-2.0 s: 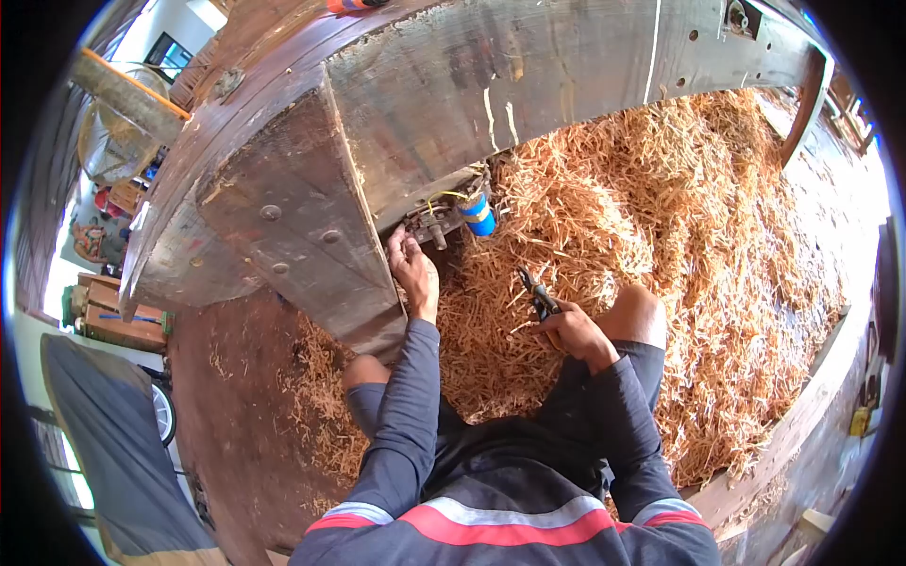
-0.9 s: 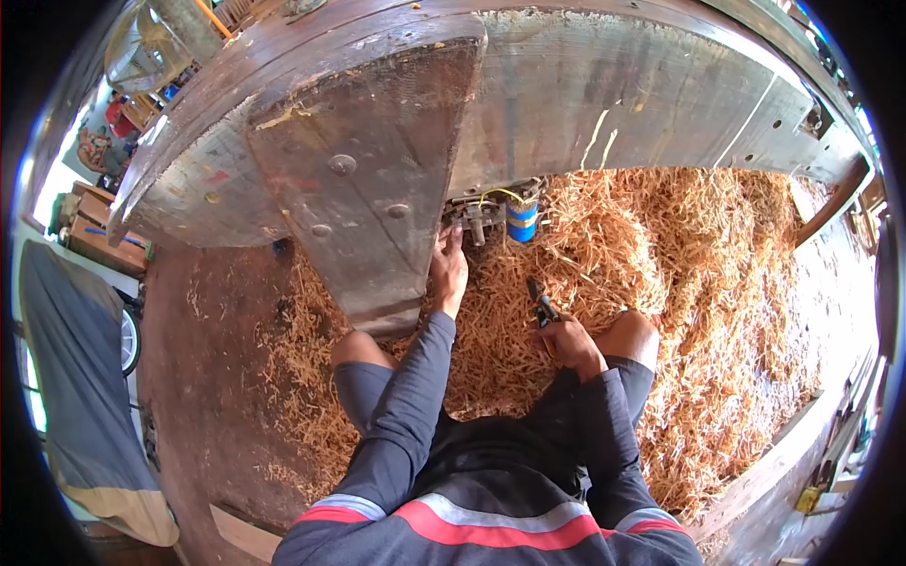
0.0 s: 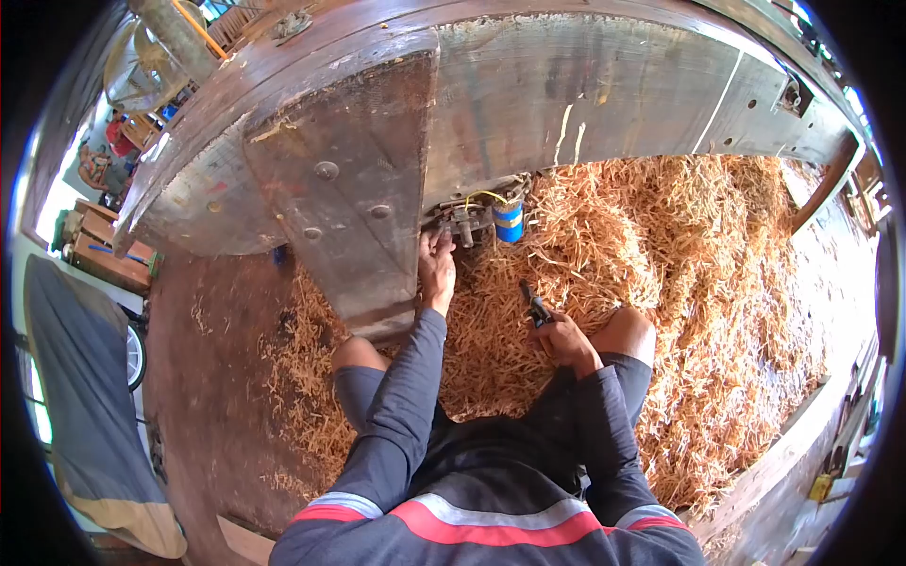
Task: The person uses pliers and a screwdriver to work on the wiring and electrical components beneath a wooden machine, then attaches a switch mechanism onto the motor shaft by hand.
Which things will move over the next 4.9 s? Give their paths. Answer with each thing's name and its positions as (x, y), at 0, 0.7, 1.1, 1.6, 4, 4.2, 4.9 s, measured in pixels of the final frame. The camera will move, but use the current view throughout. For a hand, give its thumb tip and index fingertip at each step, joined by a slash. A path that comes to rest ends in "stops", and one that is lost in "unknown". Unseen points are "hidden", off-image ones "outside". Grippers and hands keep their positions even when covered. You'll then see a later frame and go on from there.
black and orange pliers: (537, 307) (536, 310) (536, 310) (539, 315) hidden hidden outside
left hand: (447, 230)/(444, 231) (446, 235)/(448, 238) (442, 235)/(443, 239) (441, 238)/(448, 244) (339, 102)/(309, 76) (340, 111)/(304, 79) (307, 125)/(284, 97)
right hand: (531, 334)/(530, 322) (533, 336)/(535, 332) (535, 338)/(536, 334) (537, 341)/(537, 335) outside outside outside

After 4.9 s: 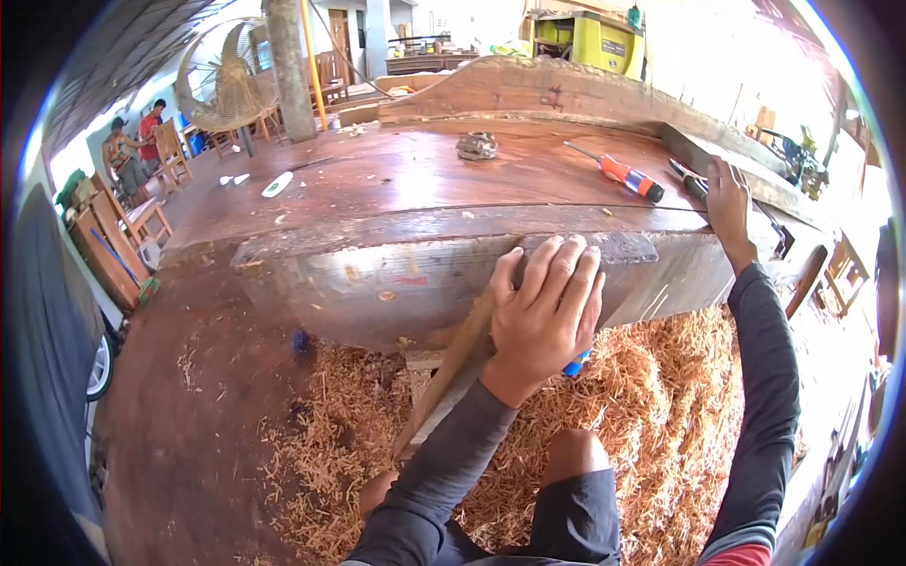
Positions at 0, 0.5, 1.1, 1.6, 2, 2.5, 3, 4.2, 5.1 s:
orange-handled screwdriver: (617, 170) (614, 167) (623, 154) (655, 284) (661, 380) (632, 423) (621, 420) (613, 421) (617, 402)
left hand: (597, 281)/(592, 254) (375, 213)/(364, 194) (315, 174)/(316, 168) (308, 137)/(306, 137) (568, 413)/(571, 399) (596, 387)/(598, 380) (583, 386)/(582, 375) (587, 383)/(591, 375) (590, 336)/(591, 326)
right hand: (708, 168)/(713, 154) (613, 165)/(629, 173) (625, 157)/(637, 159) (643, 142)/(652, 150) (656, 390)/(653, 385) (634, 435)/(640, 416) (624, 430)/(630, 412) (615, 431)/(618, 417) (619, 410)/(620, 400)

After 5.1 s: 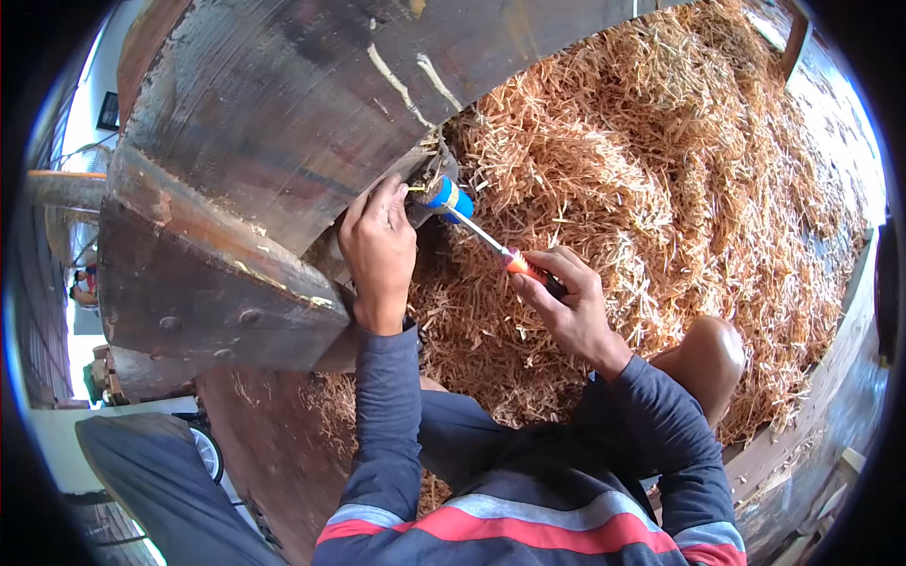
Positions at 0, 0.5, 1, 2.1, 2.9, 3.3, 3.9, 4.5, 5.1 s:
orange-handled screwdriver: (517, 263) (515, 254) (497, 249) (468, 258) (461, 253) (461, 246) (452, 242) (451, 246) (450, 265)
right hand: (518, 282)/(522, 258) (516, 274)/(522, 252) (502, 269)/(507, 247) (468, 277)/(478, 262) (463, 268)/(474, 257) (464, 268)/(480, 248) (464, 262)/(477, 239) (464, 280)/(482, 249) (448, 255)/(451, 257)

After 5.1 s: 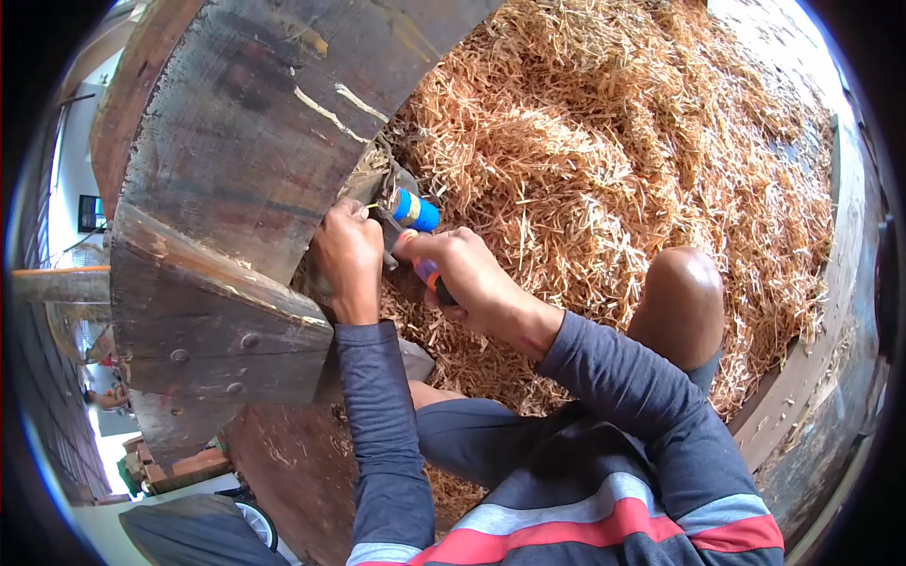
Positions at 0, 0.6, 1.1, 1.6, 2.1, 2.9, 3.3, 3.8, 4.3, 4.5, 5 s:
left hand: (357, 217)/(356, 207) (360, 213)/(360, 206) (360, 216)/(357, 205) (360, 214)/(357, 206) (361, 215)/(357, 206) (409, 256)/(415, 245) (405, 260)/(421, 241) (404, 260)/(423, 238) (390, 255)/(415, 242) (406, 261)/(419, 251) (382, 258)/(410, 243)
right hand: (410, 248)/(418, 252) (438, 232)/(416, 258) (418, 256)/(417, 272) (419, 255)/(411, 266) (413, 253)/(414, 269) (406, 292)/(430, 245) (459, 253)/(440, 278) (450, 267)/(444, 271) (413, 291)/(437, 260) (454, 247)/(423, 265) (400, 298)/(433, 266)

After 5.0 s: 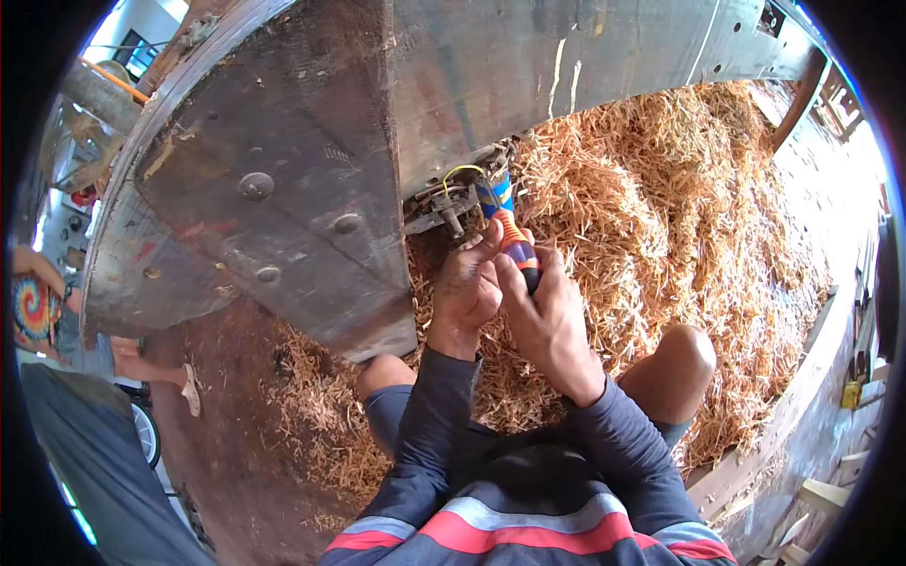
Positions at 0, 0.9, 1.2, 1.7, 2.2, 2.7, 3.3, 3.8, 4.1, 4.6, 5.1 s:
left hand: (486, 221)/(509, 221) (504, 227)/(514, 223) (499, 231)/(503, 222) (477, 206)/(461, 197) (502, 215)/(511, 212) (503, 231)/(518, 219) (505, 219)/(518, 214) (501, 228)/(516, 217) (500, 228)/(511, 218) (511, 226)/(522, 221) (507, 228)/(523, 220)
right hand: (499, 265)/(529, 252) (561, 238)/(529, 262) (531, 243)/(516, 251) (520, 267)/(528, 225) (508, 269)/(530, 230) (525, 283)/(527, 237) (522, 277)/(533, 235) (516, 269)/(539, 228) (521, 279)/(543, 231) (527, 288)/(522, 246) (522, 283)/(522, 243)

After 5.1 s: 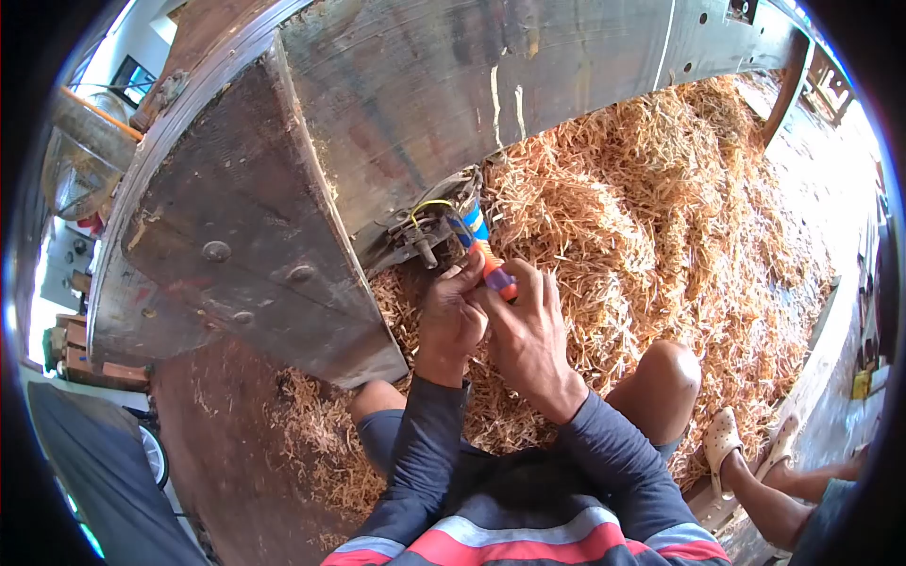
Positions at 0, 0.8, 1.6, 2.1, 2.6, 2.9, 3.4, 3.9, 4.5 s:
left hand: (470, 260)/(487, 250) (475, 258)/(499, 244) (479, 254)/(490, 250) (473, 262)/(479, 248) (476, 256)/(484, 241) (473, 259)/(488, 247) (476, 256)/(488, 247) (448, 230)/(443, 211) (438, 220)/(443, 205)
right hand: (485, 313)/(479, 276) (481, 304)/(508, 256) (494, 310)/(497, 262) (496, 306)/(491, 256) (506, 311)/(495, 268) (486, 308)/(510, 262) (491, 298)/(515, 251) (497, 290)/(510, 245) (495, 290)/(501, 252)

